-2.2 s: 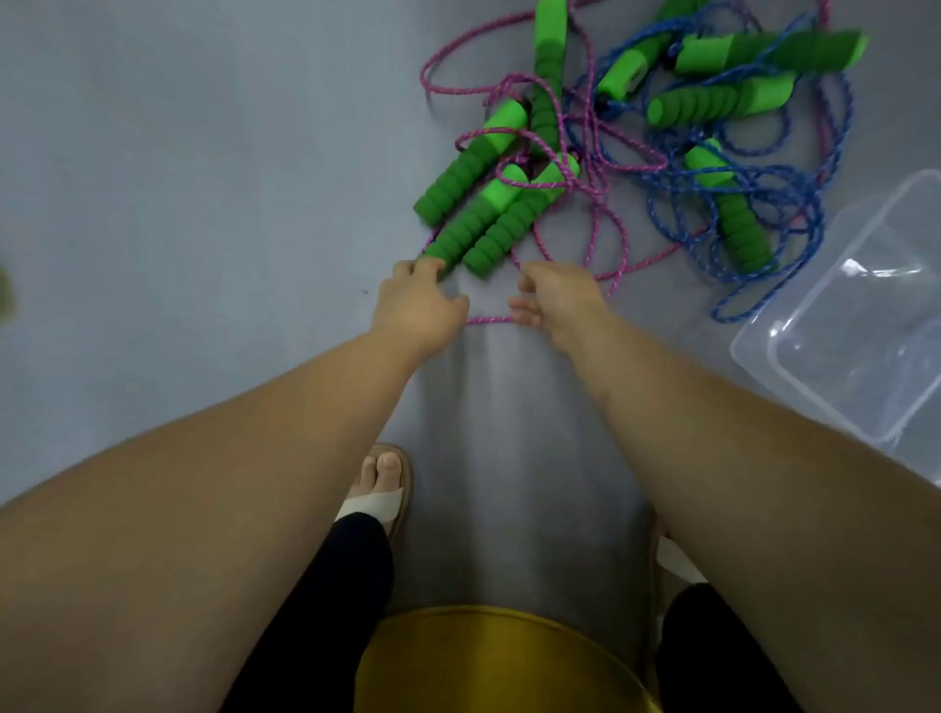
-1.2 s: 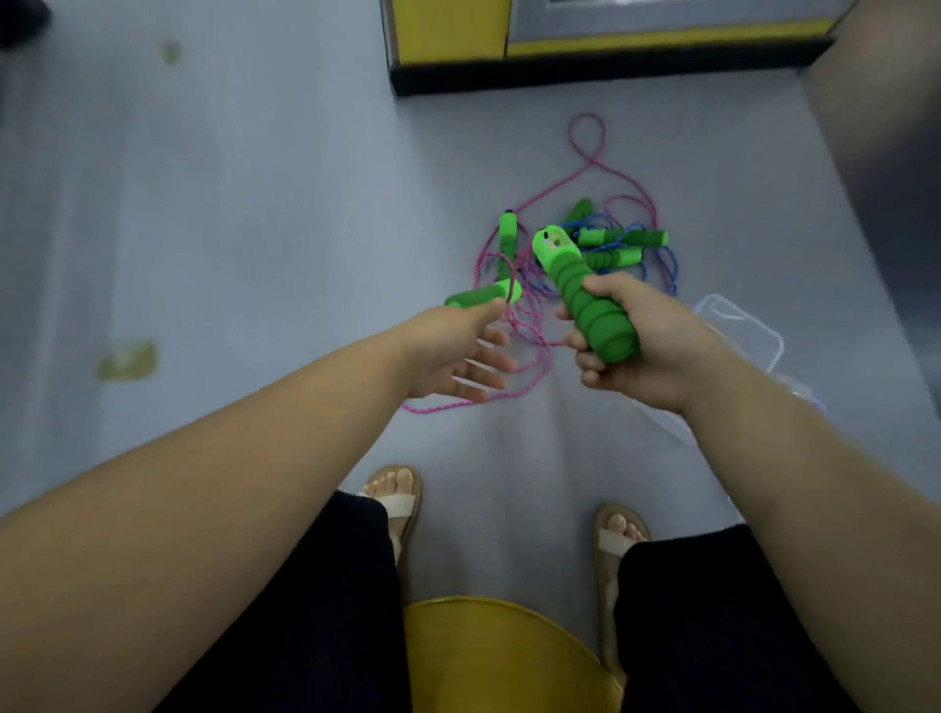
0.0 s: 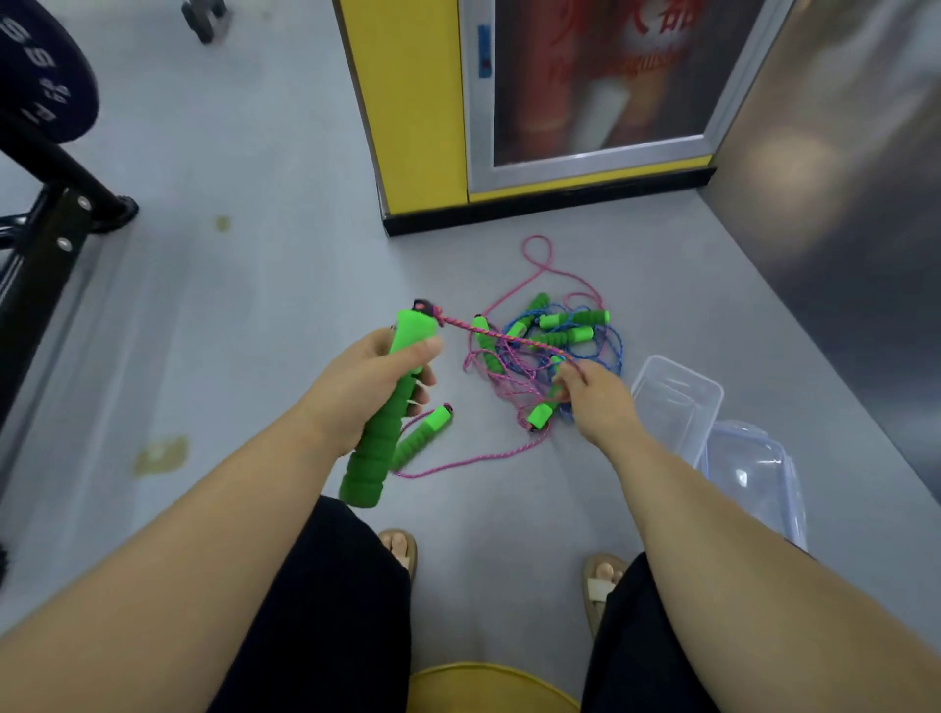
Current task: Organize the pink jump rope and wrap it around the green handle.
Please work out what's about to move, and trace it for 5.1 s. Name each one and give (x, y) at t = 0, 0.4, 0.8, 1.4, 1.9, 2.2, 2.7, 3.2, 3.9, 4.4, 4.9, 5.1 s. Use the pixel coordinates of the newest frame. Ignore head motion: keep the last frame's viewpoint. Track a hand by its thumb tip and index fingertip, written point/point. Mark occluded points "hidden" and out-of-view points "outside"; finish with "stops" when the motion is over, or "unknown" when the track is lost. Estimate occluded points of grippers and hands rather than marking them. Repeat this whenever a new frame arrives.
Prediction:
pink jump rope with green handles: (390, 404) (461, 406) (413, 394) (482, 410) (387, 359) (425, 363) (475, 393) (386, 380) (462, 384) (406, 391) (462, 392) (457, 379)
left hand: (444, 345)/(433, 353) (487, 345)/(487, 339) (440, 341)/(431, 340) (560, 401)/(538, 380) (403, 285)/(410, 296) (455, 307)/(442, 301) (527, 378)/(522, 357) (407, 325)/(395, 322) (493, 348)/(476, 331) (446, 346)/(426, 341) (500, 347)/(490, 337) (486, 331)/(478, 327)
right hand: (560, 362)/(552, 385) (495, 366)/(499, 411) (537, 421)/(546, 435) (532, 355)/(556, 400) (567, 378)/(566, 398) (512, 340)/(510, 378) (509, 349)/(533, 381) (541, 345)/(538, 370) (490, 389)/(510, 402) (527, 340)/(528, 374) (495, 367)/(517, 404) (492, 380)/(503, 406)

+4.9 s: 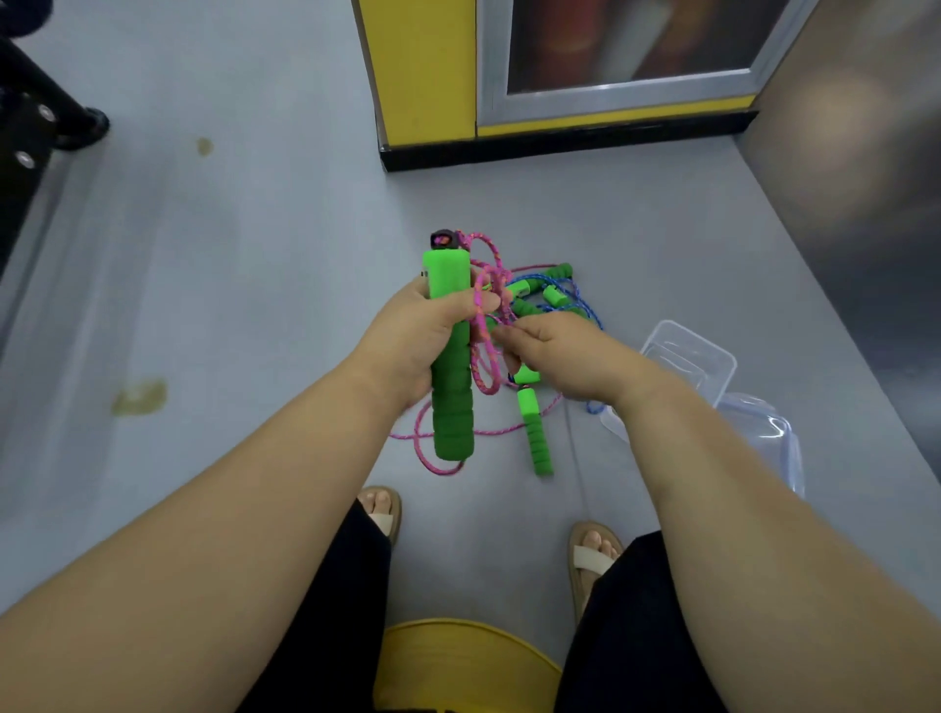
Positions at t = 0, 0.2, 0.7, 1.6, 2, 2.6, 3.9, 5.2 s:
pink jump rope with green handles: (451, 353) (446, 337) (389, 336) (407, 339) (472, 341) (389, 335) (443, 312) (458, 327)
left hand: (498, 303)/(487, 290) (482, 282)/(473, 277) (429, 286)/(410, 268) (431, 265)/(414, 280) (528, 297)/(491, 287) (436, 288)/(416, 279) (477, 232)/(452, 226) (513, 293)/(494, 270)
right hand: (491, 326)/(514, 371) (487, 340)/(498, 372) (484, 289)/(490, 326) (619, 220)/(597, 238) (486, 336)/(480, 347) (562, 270)/(550, 286) (485, 257)/(491, 280) (521, 188)/(506, 212)

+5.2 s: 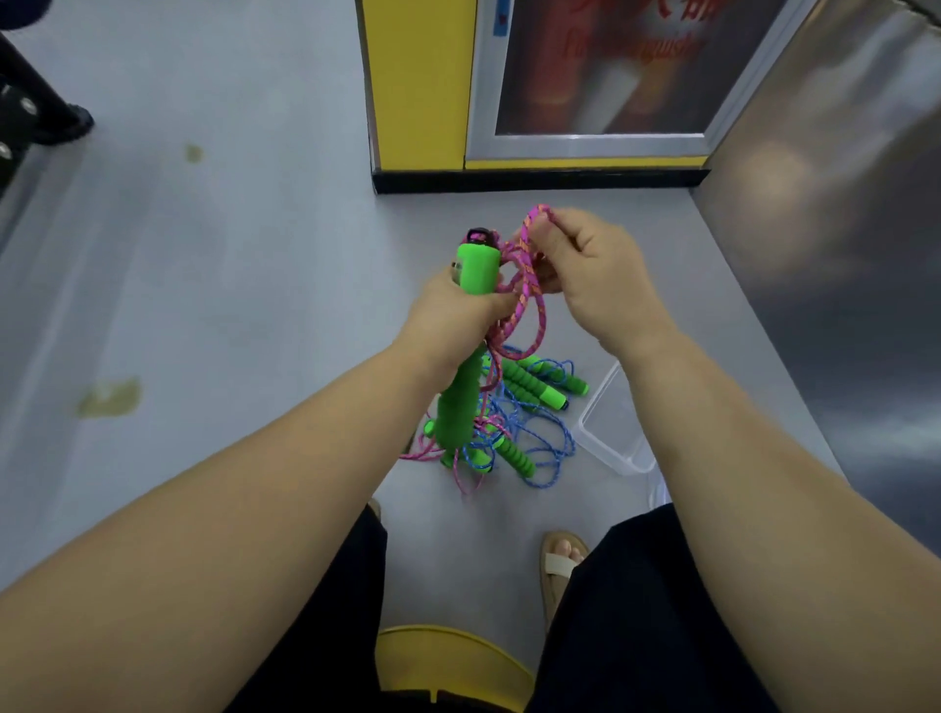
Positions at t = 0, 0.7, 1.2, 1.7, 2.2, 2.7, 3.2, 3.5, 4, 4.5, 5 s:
pink jump rope with green handles: (470, 335) (402, 359) (488, 361) (491, 355) (431, 346) (414, 342) (420, 330) (408, 343) (359, 293) (397, 326) (437, 456)
left hand: (518, 309)/(503, 288) (415, 322)/(416, 311) (526, 340)/(527, 322) (527, 353)/(531, 322) (457, 320)/(454, 305) (428, 310)/(434, 306) (435, 284)/(440, 279) (426, 314)/(424, 304) (435, 279)/(417, 260) (534, 232)/(494, 283) (511, 503)/(540, 453)
right hand: (532, 222)/(518, 241) (524, 345)/(518, 365) (512, 283)/(505, 312) (548, 265)/(530, 285) (499, 383)/(490, 359) (529, 387)/(523, 404) (458, 368)/(447, 356) (538, 310)/(545, 302) (671, 294)/(680, 284) (634, 268)/(643, 285) (555, 313)/(497, 360)

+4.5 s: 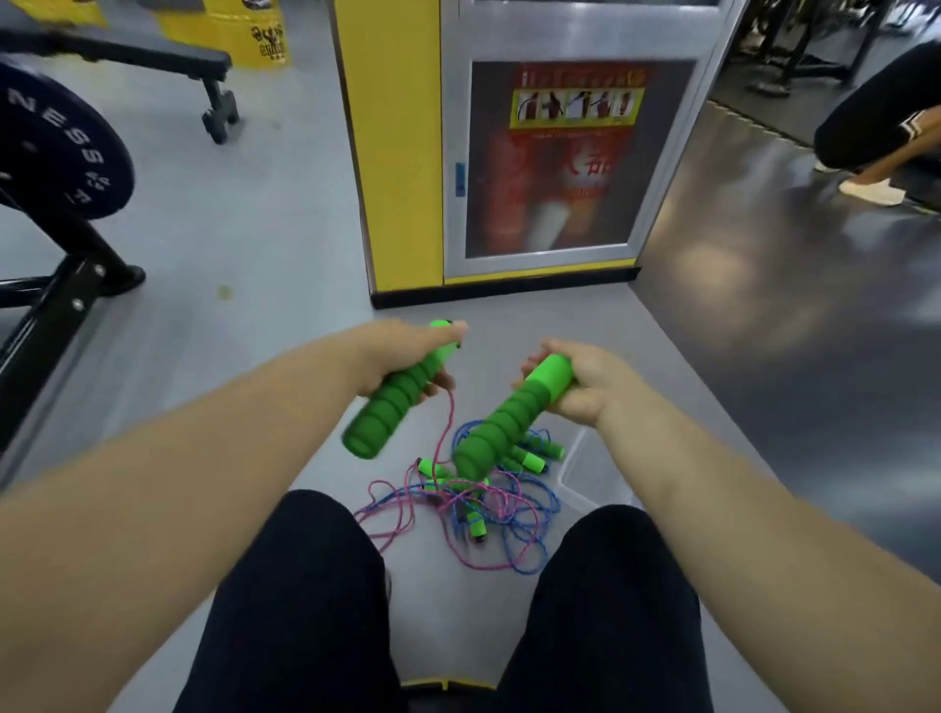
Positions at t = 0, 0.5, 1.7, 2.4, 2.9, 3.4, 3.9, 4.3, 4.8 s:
pink jump rope with green handles: (403, 390) (431, 466) (376, 378) (414, 421) (416, 432) (402, 417) (417, 442) (433, 434) (443, 434)
left hand: (471, 331)/(455, 360) (472, 476)/(489, 451) (405, 355)/(401, 357) (449, 425)/(447, 411) (456, 426)/(458, 425) (442, 405)/(439, 406) (459, 432)/(464, 433) (453, 449)/(455, 454) (453, 464)/(466, 467)
right hand: (540, 346)/(541, 354) (498, 376)/(466, 409) (580, 252)/(566, 245) (450, 390)/(447, 382) (476, 417)/(472, 401) (467, 415)/(459, 384) (449, 383)/(449, 373) (453, 374)/(461, 374) (460, 355)/(469, 368)

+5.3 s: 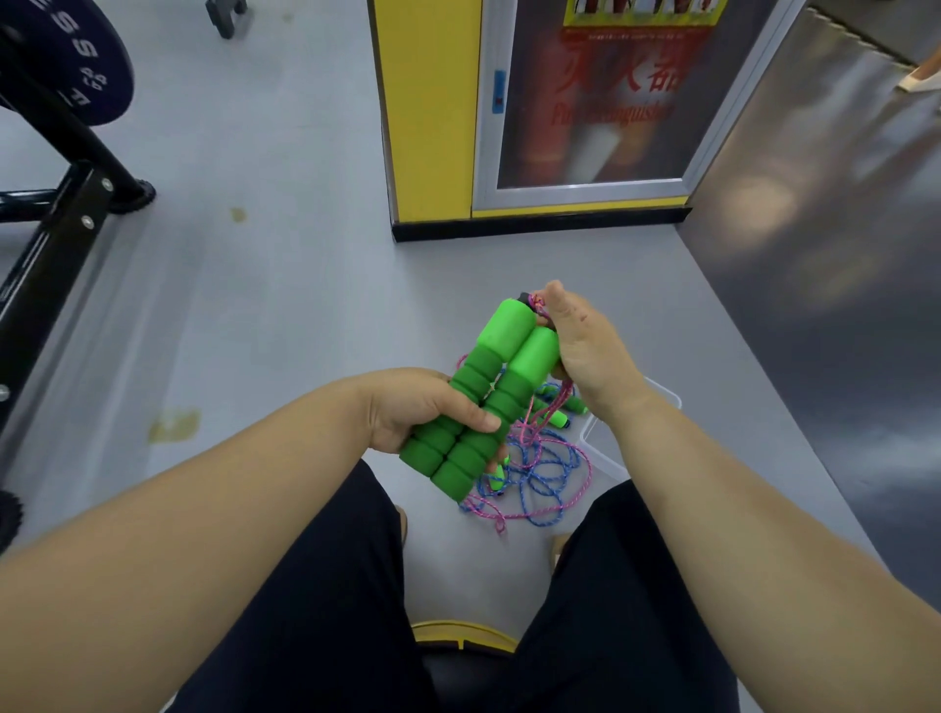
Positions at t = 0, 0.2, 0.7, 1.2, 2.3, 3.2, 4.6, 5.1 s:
pink jump rope with green handles: (484, 395) (467, 374) (464, 297) (510, 368) (545, 336) (529, 259) (541, 281) (555, 276)
left hand: (495, 444)/(505, 437) (473, 421)/(492, 421) (470, 334)/(467, 333) (451, 346)/(464, 347) (506, 326)/(541, 284) (541, 310)/(541, 246) (541, 344)/(523, 296) (544, 346)/(546, 317)
right hand: (542, 282)/(520, 310) (570, 296)/(538, 311) (487, 358)/(493, 350) (507, 324)/(487, 309) (543, 285)/(542, 300) (561, 273)/(545, 319) (533, 301)/(540, 327) (551, 291)/(549, 312)

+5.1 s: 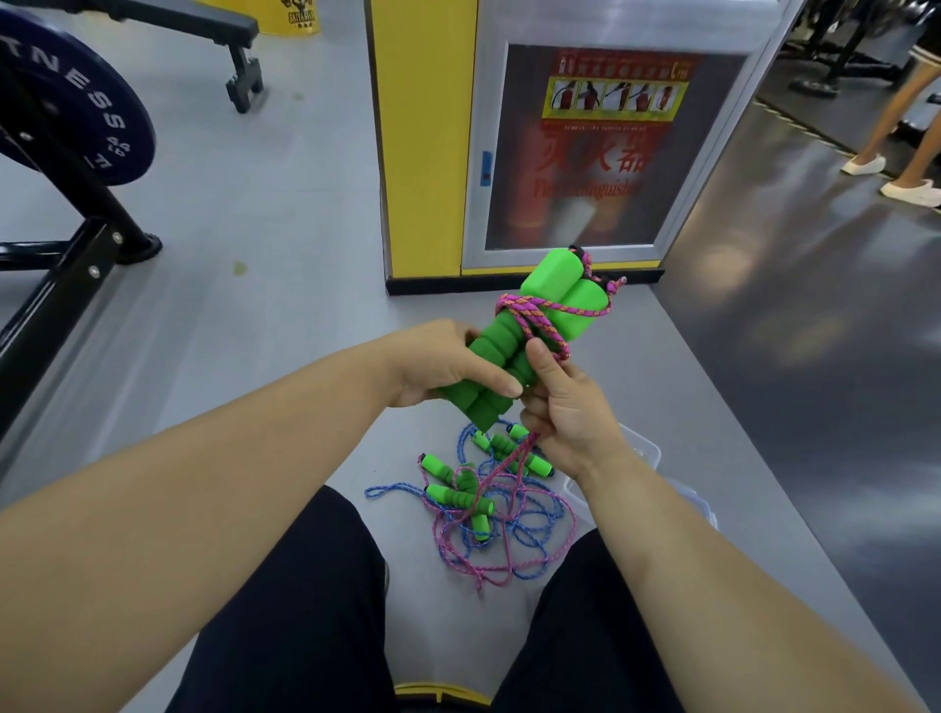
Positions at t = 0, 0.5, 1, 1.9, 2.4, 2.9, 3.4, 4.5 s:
pink jump rope with green handles: (526, 331) (495, 319) (467, 291) (530, 349) (500, 307) (536, 433) (495, 478) (484, 352)
left hand: (517, 392)/(520, 366) (475, 377)/(466, 370) (391, 298)/(398, 294) (463, 376)/(504, 317) (452, 356)/(471, 314) (447, 459)/(477, 445) (417, 483)/(446, 471) (424, 354)/(438, 340)
right hand: (523, 343)/(522, 361) (523, 387)/(506, 402) (506, 385)/(483, 413) (523, 423)/(514, 435) (508, 380)/(492, 400) (571, 344)/(554, 361) (566, 285)/(556, 303) (463, 388)/(466, 435)

